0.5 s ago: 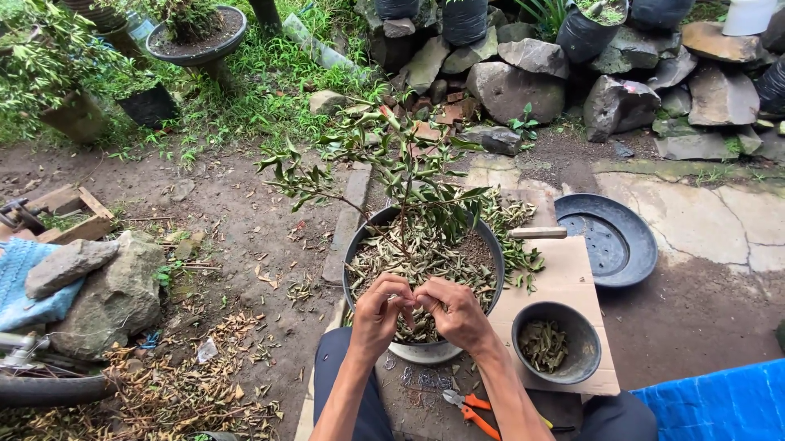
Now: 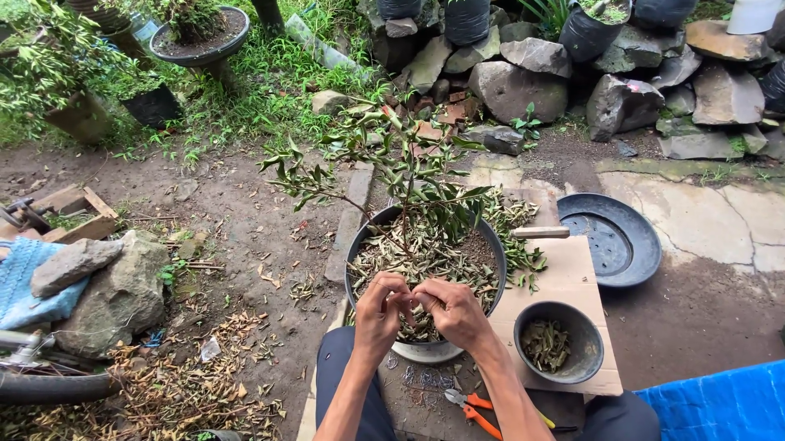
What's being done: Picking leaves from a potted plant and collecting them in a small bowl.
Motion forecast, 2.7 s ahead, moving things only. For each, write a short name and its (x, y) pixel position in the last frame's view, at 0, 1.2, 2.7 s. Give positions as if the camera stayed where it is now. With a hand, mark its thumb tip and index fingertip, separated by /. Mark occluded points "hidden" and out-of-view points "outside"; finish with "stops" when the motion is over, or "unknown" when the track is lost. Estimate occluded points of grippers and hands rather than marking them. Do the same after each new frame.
thin metal wire: (408, 296) (404, 297) (342, 294)
right hand: (414, 294)/(415, 307) (414, 300)/(405, 301) (414, 289)/(411, 290)

